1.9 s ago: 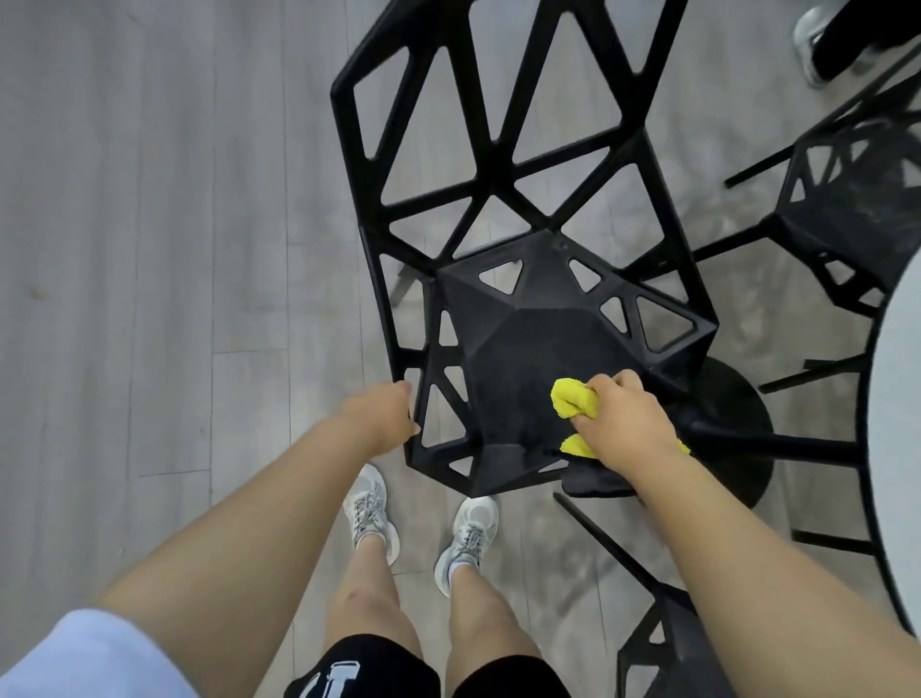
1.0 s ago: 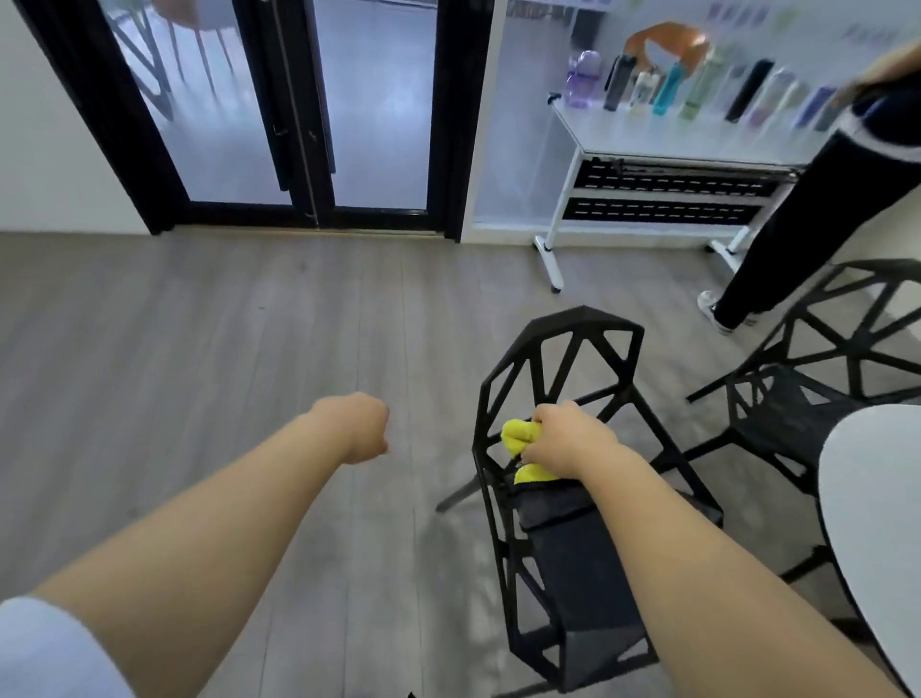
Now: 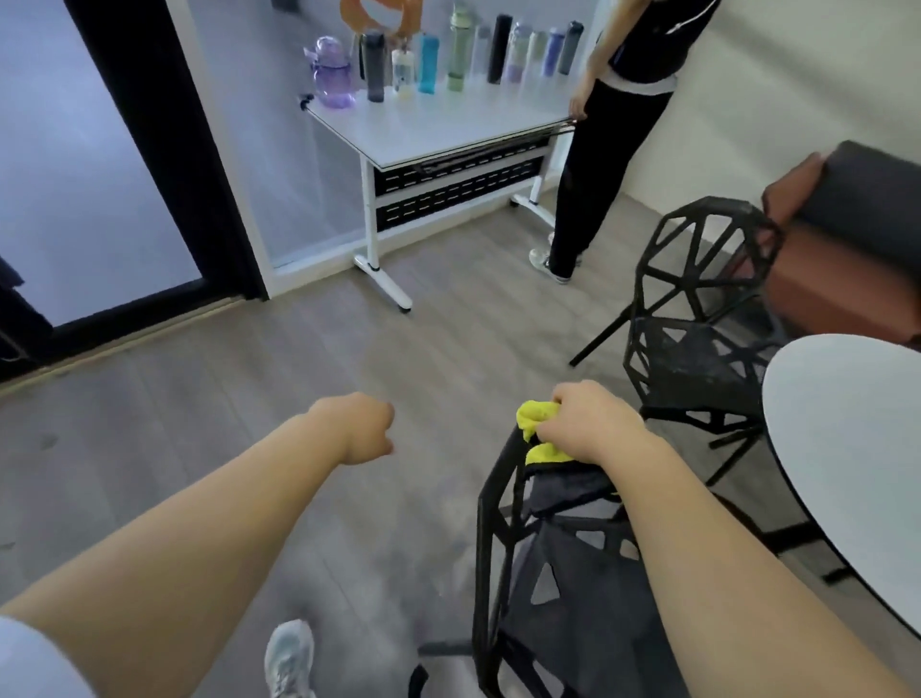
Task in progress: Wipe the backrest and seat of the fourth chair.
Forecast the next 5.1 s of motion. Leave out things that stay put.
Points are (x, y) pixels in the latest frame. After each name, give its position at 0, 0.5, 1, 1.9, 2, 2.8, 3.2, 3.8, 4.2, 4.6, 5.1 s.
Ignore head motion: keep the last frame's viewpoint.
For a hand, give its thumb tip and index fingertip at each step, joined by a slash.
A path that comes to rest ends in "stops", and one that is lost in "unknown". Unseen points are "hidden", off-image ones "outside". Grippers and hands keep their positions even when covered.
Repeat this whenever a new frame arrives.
yellow and grey cleaning cloth: (551, 446) (555, 390) (602, 330) (681, 245) (687, 244) (689, 268) (687, 287) (692, 321) (661, 293) (658, 243) (646, 255)
left hand: (393, 438)/(382, 419) (427, 335)/(430, 325) (510, 280)/(513, 276) (632, 211)/(634, 212) (649, 205)/(655, 202) (664, 216)/(660, 219) (646, 233)/(646, 233) (624, 274)/(622, 275) (616, 266)/(629, 265) (630, 236)/(648, 234) (630, 239)/(646, 235)
right hand: (545, 423)/(559, 419) (558, 371)/(576, 374) (609, 313)/(624, 320) (685, 234)/(702, 242) (693, 232)/(710, 240) (693, 258)/(710, 267) (690, 277)/(707, 286) (692, 312)/(702, 312) (662, 287)/(670, 281) (656, 243)/(661, 230) (645, 259)/(643, 245)

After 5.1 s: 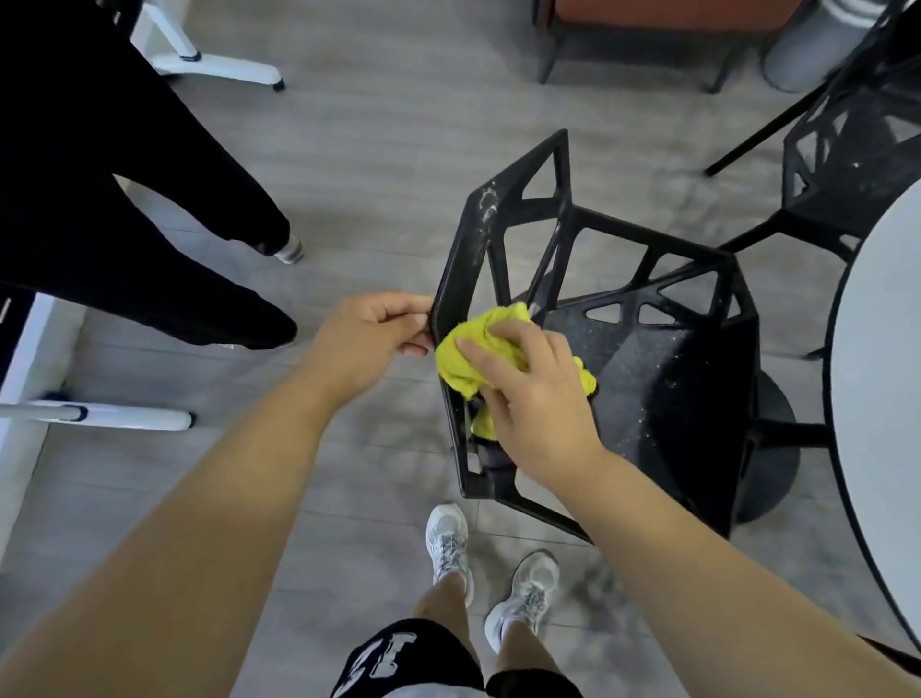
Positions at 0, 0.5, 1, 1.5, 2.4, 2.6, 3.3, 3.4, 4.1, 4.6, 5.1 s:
yellow and grey cleaning cloth: (486, 367) (483, 412) (505, 192) (516, 189) (544, 228) (534, 220) (554, 216) (534, 199) (559, 230) (523, 234) (501, 310)
left hand: (419, 320)/(450, 305) (437, 295)/(457, 302) (435, 271)/(453, 287) (456, 215)/(459, 248) (476, 183)/(463, 236) (504, 156)/(486, 199) (511, 150)/(497, 186) (509, 154)/(494, 188) (505, 154)/(501, 186) (498, 165)/(494, 198) (463, 219)/(471, 202)
right hand: (490, 381)/(460, 339) (486, 423)/(468, 376) (508, 192)/(503, 155) (523, 185)/(521, 150) (557, 203)/(562, 188) (538, 200)/(541, 184) (574, 189)/(572, 192) (546, 179)/(545, 173) (578, 205)/(577, 199) (523, 224)/(528, 193) (511, 292)/(507, 278)

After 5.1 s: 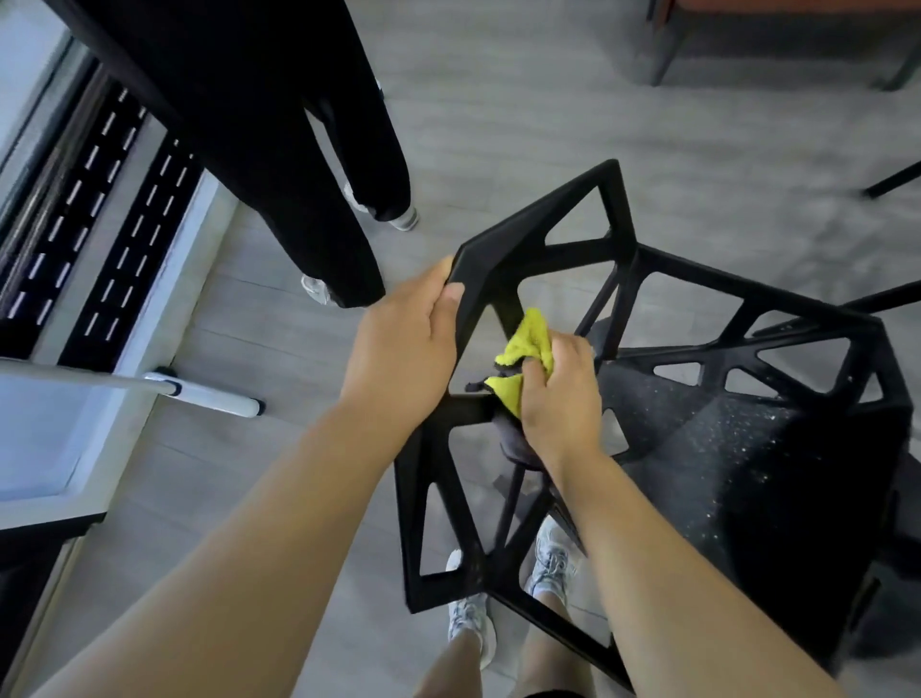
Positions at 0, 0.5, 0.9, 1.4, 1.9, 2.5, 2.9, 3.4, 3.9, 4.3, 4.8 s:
yellow and grey cleaning cloth: (521, 371) (508, 357) (494, 412) (513, 433) (450, 458) (439, 483) (454, 595) (499, 560) (498, 566) (451, 523) (494, 416)
left hand: (452, 276)/(473, 252) (453, 278)/(480, 275) (444, 311)/(459, 277) (424, 349)/(447, 366) (420, 346)/(444, 364) (411, 399)/(422, 428) (410, 451)/(401, 479) (427, 479)/(435, 502) (445, 498)/(441, 493) (391, 437)/(386, 432) (393, 366)/(347, 290)
right hand: (534, 352)/(535, 333) (524, 343)/(530, 319) (503, 388)/(497, 376) (529, 417)/(535, 394) (446, 459)/(448, 406) (430, 480)/(427, 434) (449, 604)/(457, 546) (504, 545)/(512, 521) (505, 545)/(516, 529) (458, 498)/(472, 490) (497, 397)/(510, 390)

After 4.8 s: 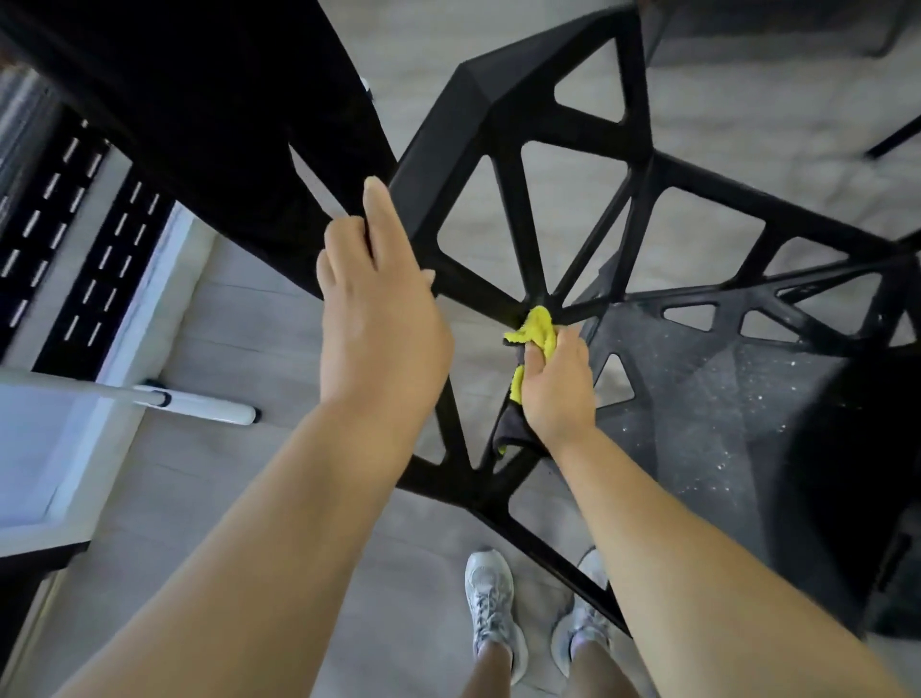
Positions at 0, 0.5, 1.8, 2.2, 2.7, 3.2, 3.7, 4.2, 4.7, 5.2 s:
yellow and grey cleaning cloth: (528, 366) (510, 307) (578, 127) (615, 150) (624, 191) (609, 250) (584, 379) (733, 610) (718, 667) outside
black lattice chair with dusty seat: (612, 367) (612, 367) (612, 367) (612, 367) (612, 367) (612, 367) (612, 367) (612, 367) (612, 367) (595, 420)
left hand: (424, 268)/(369, 163) (427, 225)/(413, 128) (555, 21)/(530, 56) (611, 1)/(572, 25) (607, 26)/(617, 7) (599, 48)/outside (525, 295)/(527, 265) (602, 526)/(593, 492) (612, 599)/(598, 569) (573, 610)/(559, 601)
right hand: (530, 341)/(543, 336) (527, 288)/(529, 276) (608, 88)/(606, 66) (648, 123)/(640, 111) (645, 175)/(664, 150) (633, 223)/(644, 215) (586, 360)/(590, 334) (720, 635)/(728, 583) (722, 647)/(728, 605) (658, 682)/(661, 649)

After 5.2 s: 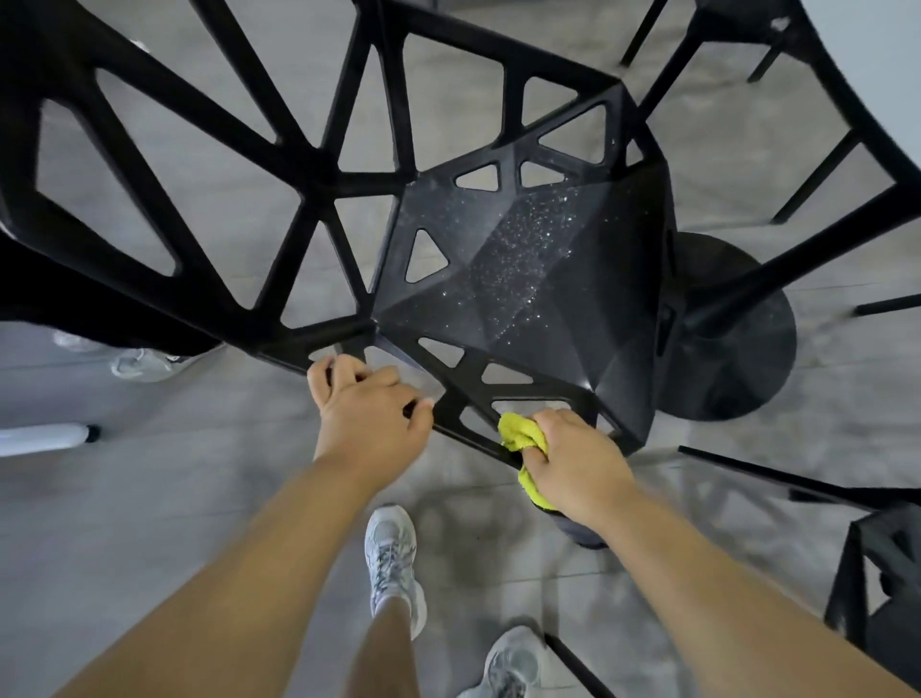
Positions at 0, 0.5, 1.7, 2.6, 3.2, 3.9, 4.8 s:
yellow and grey cleaning cloth: (532, 461) (419, 608) (500, 565) (367, 481) (487, 430) (335, 397) (463, 381)
black lattice chair with dusty seat: (429, 252) (378, 324) (382, 352) (374, 434) (485, 413) (496, 414) (496, 414)
left hand: (427, 385)/(423, 401) (306, 502)/(305, 522) (314, 535)/(282, 507) (111, 485)/(75, 470) (262, 418)/(261, 400) (249, 415)/(274, 429) (289, 448)/(246, 392)
right hand: (526, 436)/(527, 417) (404, 576)/(421, 556) (487, 543)/(497, 515) (335, 466)/(358, 429) (478, 411)/(485, 379) (342, 393)/(330, 365) (458, 375)/(465, 347)

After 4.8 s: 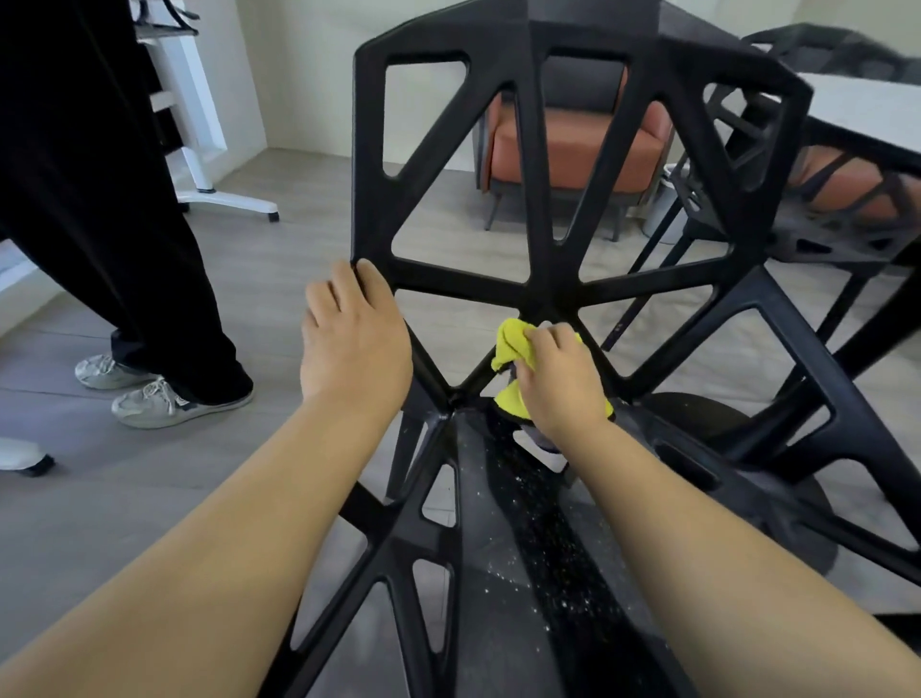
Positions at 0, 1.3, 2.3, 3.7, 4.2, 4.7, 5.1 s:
yellow and grey cleaning cloth: (521, 368) (713, 332) (439, 360) (348, 413) (314, 572) (299, 641) (358, 528)
left hand: (363, 332)/(355, 257) (514, 311)/(515, 272) (350, 353)/(348, 350) (289, 390)/(324, 408) (328, 431)/(326, 445) (335, 391)/(352, 395) (331, 387)/(344, 397)
right hand: (519, 356)/(528, 334) (707, 337)/(721, 293) (439, 334)/(444, 292) (363, 436)/(335, 384) (320, 595)/(304, 531) (293, 679)/(261, 627) (360, 494)/(368, 457)

